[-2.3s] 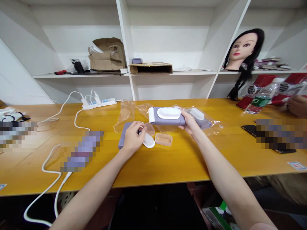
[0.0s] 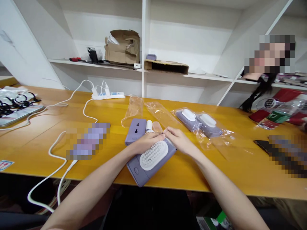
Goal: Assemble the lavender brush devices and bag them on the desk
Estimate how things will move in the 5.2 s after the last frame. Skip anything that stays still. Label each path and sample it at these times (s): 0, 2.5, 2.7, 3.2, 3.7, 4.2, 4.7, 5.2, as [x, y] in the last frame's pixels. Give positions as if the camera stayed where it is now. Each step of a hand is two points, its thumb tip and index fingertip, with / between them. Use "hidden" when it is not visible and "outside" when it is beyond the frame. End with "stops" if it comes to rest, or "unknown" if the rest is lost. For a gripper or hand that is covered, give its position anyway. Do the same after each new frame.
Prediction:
lavender brush device with white bristles: [152, 158] [152, 140] [155, 136] [152, 129] [152, 129] [164, 116] [163, 119] [166, 122]
left hand: [165, 136]/[162, 144] [148, 116]/[154, 125] [143, 116]/[152, 119] [140, 114]/[145, 114] [140, 115]/[140, 120] [158, 126]/[157, 115] [164, 135]/[159, 117] [159, 132]/[163, 129]
right hand: [162, 131]/[166, 138] [166, 135]/[163, 118] [155, 152]/[162, 116] [161, 141]/[160, 122] [157, 149]/[159, 144] [163, 135]/[167, 134] [167, 131]/[161, 134] [178, 121]/[170, 120]

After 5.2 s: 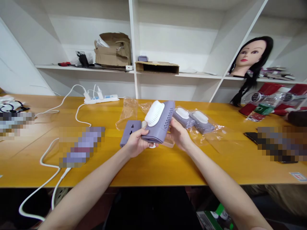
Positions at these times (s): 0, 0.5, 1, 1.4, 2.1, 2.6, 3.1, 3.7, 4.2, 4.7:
lavender brush device with white bristles: [159, 121] [165, 124] [165, 121] [165, 120] [164, 123] [165, 123] [167, 123] [169, 123] [169, 124] [167, 122]
left hand: [151, 131]/[156, 128] [146, 124]/[155, 127] [155, 132]/[150, 125] [154, 134]/[151, 123] [151, 136]/[150, 125] [151, 137]/[149, 126] [159, 139]/[155, 127] [165, 142]/[163, 133] [170, 147]/[167, 136] [166, 142]/[164, 133]
right hand: [169, 119]/[163, 119] [176, 116]/[172, 117] [173, 116]/[173, 115] [173, 117]/[177, 115] [172, 118]/[175, 116] [171, 119]/[177, 117] [172, 118]/[178, 114] [169, 120]/[172, 115] [172, 116]/[172, 114] [170, 117]/[168, 113]

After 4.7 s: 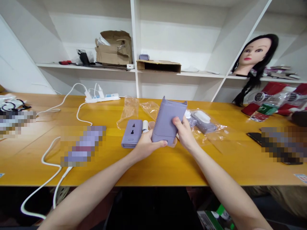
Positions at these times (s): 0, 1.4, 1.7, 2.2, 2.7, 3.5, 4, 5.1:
lavender brush device with white bristles: [169, 122] [169, 127] [168, 126] [159, 121] [165, 126] [150, 113] [154, 116] [151, 122]
left hand: [167, 142]/[166, 133] [168, 148]/[164, 136] [167, 143]/[161, 136] [156, 128]/[160, 134] [165, 138]/[164, 141] [152, 125]/[155, 129] [157, 131]/[155, 129] [152, 128]/[157, 122]
right hand: [172, 117]/[169, 112] [177, 116]/[180, 108] [175, 117]/[179, 110] [161, 150]/[173, 104] [168, 156]/[170, 109] [161, 135]/[165, 113] [158, 139]/[159, 132] [154, 144]/[153, 135]

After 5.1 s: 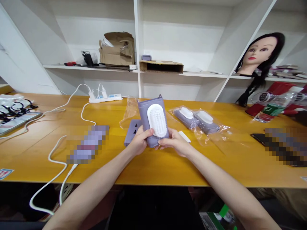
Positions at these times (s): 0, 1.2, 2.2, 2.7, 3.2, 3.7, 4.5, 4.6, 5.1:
lavender brush device with white bristles: [154, 121] [154, 122] [148, 128] [169, 159] [165, 151] [160, 144] [171, 148] [174, 148] [158, 124]
left hand: [155, 128]/[159, 122] [154, 128]/[155, 119] [150, 132]/[153, 118] [167, 167]/[179, 137] unknown
right hand: [157, 143]/[155, 134] [155, 144]/[154, 137] [153, 153]/[153, 140] [160, 139]/[162, 138] unknown

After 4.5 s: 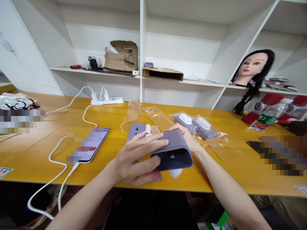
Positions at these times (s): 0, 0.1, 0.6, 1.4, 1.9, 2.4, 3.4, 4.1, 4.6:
lavender brush device with white bristles: [172, 152] [174, 152] [160, 128] [155, 127] [158, 126] [157, 126] [157, 130] [156, 127] [156, 117]
left hand: [162, 178]/[156, 164] [164, 179]/[157, 164] [156, 136]/[148, 130] [143, 125]/[147, 119] [146, 130]/[148, 119] [146, 131]/[149, 121] [144, 131]/[143, 130] [141, 129]/[143, 121] [161, 135]/[156, 117]
right hand: [171, 141]/[168, 132] [170, 141]/[168, 132] [168, 146]/[163, 131] [168, 139]/[168, 136] [173, 134]/[168, 124] [172, 133]/[168, 123] [166, 143]/[163, 135] [165, 138]/[167, 129] [163, 138]/[163, 133]

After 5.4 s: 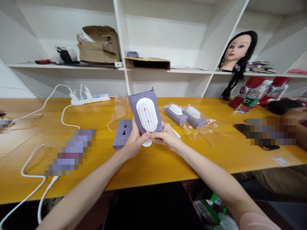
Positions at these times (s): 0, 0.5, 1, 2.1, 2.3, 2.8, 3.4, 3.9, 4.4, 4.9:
lavender brush device with white bristles: [146, 113] [146, 113] [148, 113] [150, 116] [164, 126] [160, 118] [163, 118] [167, 117] [156, 115] [163, 117]
left hand: [150, 130]/[143, 110] [152, 135]/[142, 110] [153, 135]/[142, 109] [155, 135]/[147, 113] [162, 147]/[159, 119] [159, 136]/[156, 128] [162, 140]/[158, 133] [162, 139]/[157, 129] [146, 128]/[142, 117] [144, 126]/[148, 116]
right hand: [148, 136]/[151, 129] [147, 135]/[153, 130] [149, 135]/[154, 134] [165, 119]/[155, 109] [187, 106]/[160, 104] [182, 97]/[154, 97] [180, 95]/[154, 99] [187, 98]/[157, 98] [174, 103]/[167, 93] [175, 117]/[171, 95]

